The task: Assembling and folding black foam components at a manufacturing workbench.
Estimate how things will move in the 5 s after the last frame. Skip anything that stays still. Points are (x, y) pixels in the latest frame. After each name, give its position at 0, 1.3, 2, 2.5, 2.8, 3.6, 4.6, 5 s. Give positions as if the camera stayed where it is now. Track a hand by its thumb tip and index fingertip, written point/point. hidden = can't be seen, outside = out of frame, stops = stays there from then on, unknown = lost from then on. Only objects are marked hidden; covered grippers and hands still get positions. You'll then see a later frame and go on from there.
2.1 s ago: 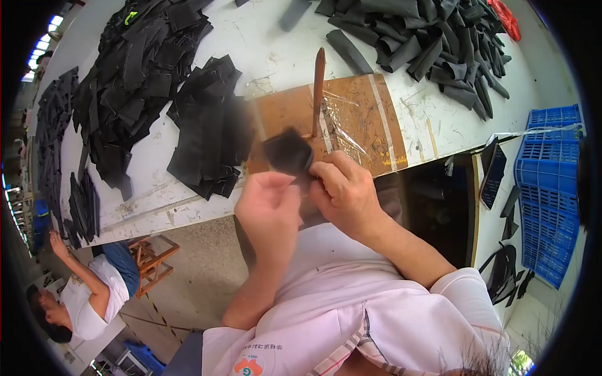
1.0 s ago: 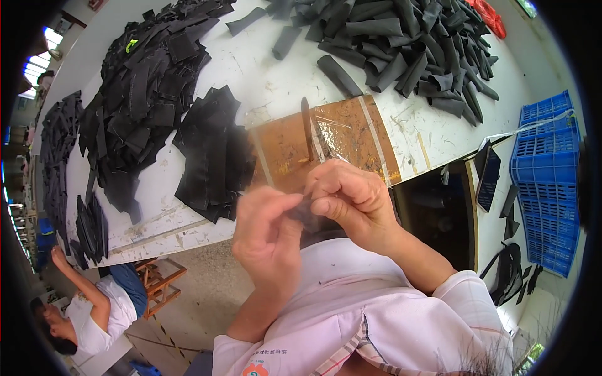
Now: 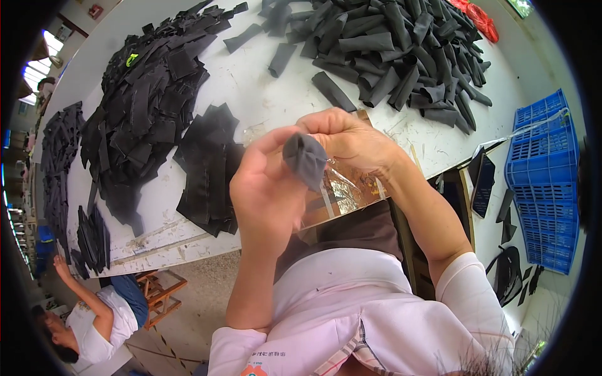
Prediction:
black fabric sleeve: (305, 160) (296, 162) (307, 152) (287, 157) (280, 158) hidden hidden hidden
black fabric sleeve: hidden hidden hidden hidden hidden hidden (288, 236) (288, 191)
left hand: (309, 173)/(290, 131) (320, 165)/(308, 139) (321, 153)/(318, 141) (245, 152)/(257, 139) (258, 152)/(261, 144) (201, 208)/(198, 203) (274, 233)/(275, 227) (289, 227)/(286, 223)
right hand: (297, 141)/(309, 159) (310, 168)/(315, 155) (312, 188)/(317, 164) (310, 172)/(321, 164) (309, 174)/(326, 163) (309, 205)/(312, 215) (310, 228)/(307, 217) (297, 229)/(299, 217)

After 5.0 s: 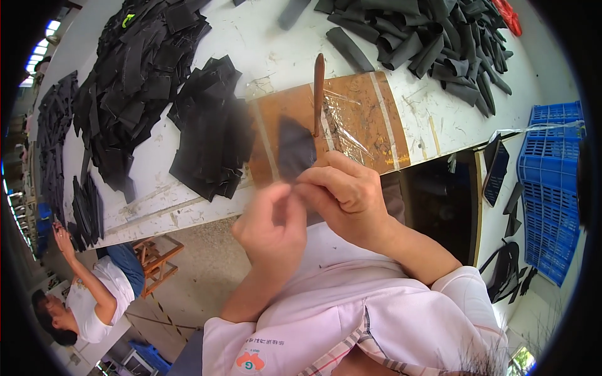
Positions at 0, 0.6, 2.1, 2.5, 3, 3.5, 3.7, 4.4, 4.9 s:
black fabric sleeve: (295, 150) (288, 146) (302, 106) (278, 99) (331, 103) (340, 111) (331, 105) (421, 32) (421, 71)
left hand: (294, 192)/(290, 188) (289, 183)/(279, 164) (291, 97)/(294, 75) (276, 106)/(278, 86) (357, 114)/(347, 100) (341, 87)/(328, 83) (337, 92)/(329, 86) (224, 100)/(226, 88) (190, 139)/(182, 136)
right hand: (303, 196)/(306, 181) (311, 178)/(311, 188) (312, 88)/(318, 115) (308, 117)/(324, 85) (319, 137)/(329, 136) (315, 130)/(322, 123) (314, 137)/(321, 127) (361, 57)/(354, 86) (329, 151)/(332, 169)

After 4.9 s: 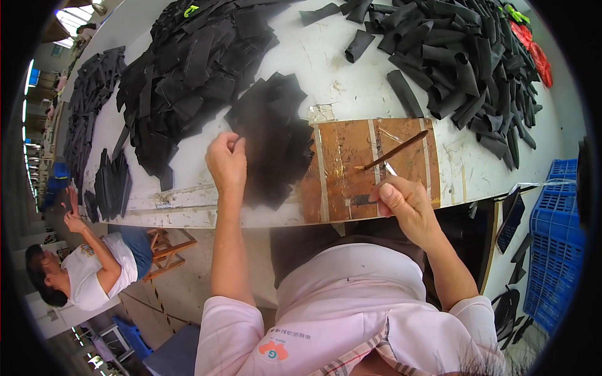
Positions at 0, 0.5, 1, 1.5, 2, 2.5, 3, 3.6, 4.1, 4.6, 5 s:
black fabric sleeve: (463, 126) (455, 153) stops
black fabric sleeve: hidden (319, 187) (362, 188) (369, 196) (368, 197) (365, 206) (359, 200) (357, 202) (388, 209) (378, 141) (369, 130)
left hand: (243, 144)/(234, 139) (294, 181)/(297, 166) (328, 188)/(342, 177) (358, 214)/(357, 203) (361, 221)/(358, 209) (349, 209)/(349, 206) (348, 211)/(345, 205) (342, 213)/(342, 196) (370, 206)/(372, 188) (365, 140)/(374, 126) (343, 132)/(352, 122)
right hand: (382, 186)/(378, 201) (315, 216)/(323, 190) (359, 210)/(363, 203) (374, 210)/(383, 209) (379, 221)/(390, 220) (375, 226)/(385, 225) (366, 217)/(368, 208) (364, 208)/(365, 215) (397, 200)/(399, 199) (396, 134)/(390, 156) (385, 164)/(402, 142)

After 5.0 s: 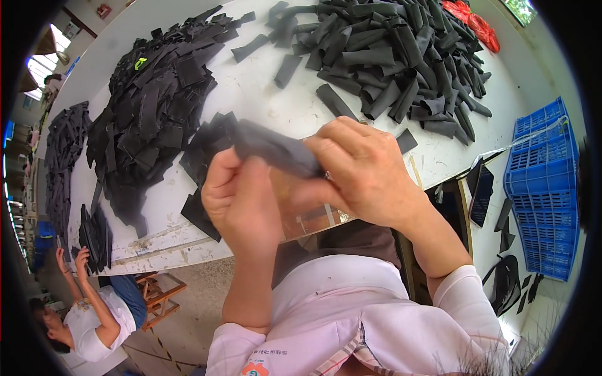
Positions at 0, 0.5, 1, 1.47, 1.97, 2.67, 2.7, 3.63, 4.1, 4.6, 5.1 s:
black fabric sleeve: (277, 150) (316, 158) (277, 160) (308, 157) (382, 38) stops
black fabric sleeve: hidden hidden hidden hidden hidden (306, 216) (308, 216) (290, 185) (277, 192) (296, 192) (308, 227)
left hand: (250, 159)/(257, 148) (331, 164)/(327, 155) (229, 157)/(240, 142) (249, 169)/(252, 160) (179, 209)/(175, 209) (265, 215)/(259, 210) (262, 217)/(255, 211) (306, 221)/(302, 218) (287, 215)/(285, 212) (284, 219)/(276, 206) (307, 228)/(299, 210)
right hand: (302, 176)/(317, 152) (314, 179)/(319, 177) (311, 178)/(324, 165) (310, 177)/(330, 171) (317, 187)/(317, 196) (300, 227)/(309, 218) (305, 222)/(313, 214) (312, 224)/(312, 213) (310, 219)/(305, 210) (300, 217)/(304, 225) (315, 215)/(316, 218)

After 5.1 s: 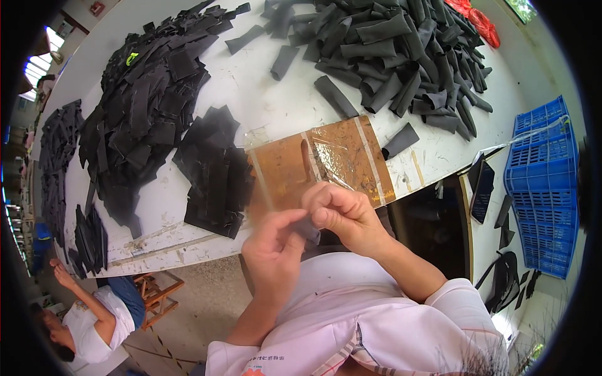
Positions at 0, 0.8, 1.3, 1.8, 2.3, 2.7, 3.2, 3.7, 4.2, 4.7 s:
black fabric sleeve: (307, 228) (296, 158) (312, 161) (288, 159) (308, 162) (290, 165) hidden hidden hidden hidden
left hand: (306, 229)/(297, 211) (270, 155)/(287, 129) (296, 159)/(298, 143) (312, 158)/(304, 138) (286, 158)/(295, 141) (251, 160)/(264, 153) (224, 193)/(202, 183) (241, 199)/(244, 197) (249, 233)/(249, 220) (258, 224)/(255, 219)
right hand: (314, 216)/(315, 219) (311, 137)/(314, 157) (307, 142)/(310, 157) (315, 172)/(318, 162) (313, 173)/(319, 161) (300, 185)/(317, 175) (387, 107)/(360, 123) (263, 208)/(266, 219) (273, 191)/(273, 204) (275, 220)/(271, 213)

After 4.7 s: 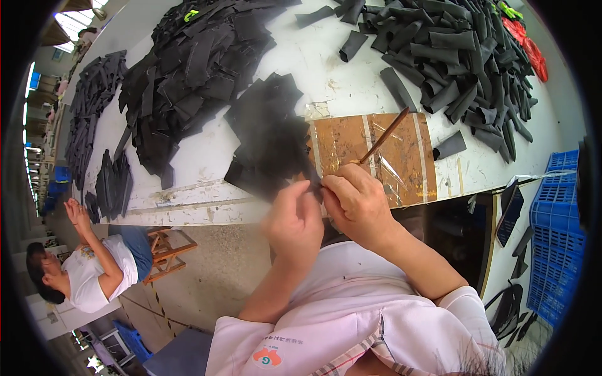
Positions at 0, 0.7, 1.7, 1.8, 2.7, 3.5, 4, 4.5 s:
black fabric sleeve: (306, 169) (341, 194) (368, 134) (367, 133) (381, 132) (398, 132) (358, 121) (376, 112)
left hand: (309, 192)/(308, 186) (329, 204)/(331, 176) (363, 130)/(356, 104) (371, 131)/(360, 94) (402, 140)/(402, 126) (404, 126)/(400, 116) (328, 109)/(335, 97) (327, 138)/(331, 128)
right hand: (327, 191)/(327, 183) (346, 174)/(345, 186) (376, 119)/(374, 141) (377, 117)/(374, 136) (374, 150)/(378, 150) (380, 154)/(381, 144) (374, 152)/(380, 138) (375, 151)/(385, 142)

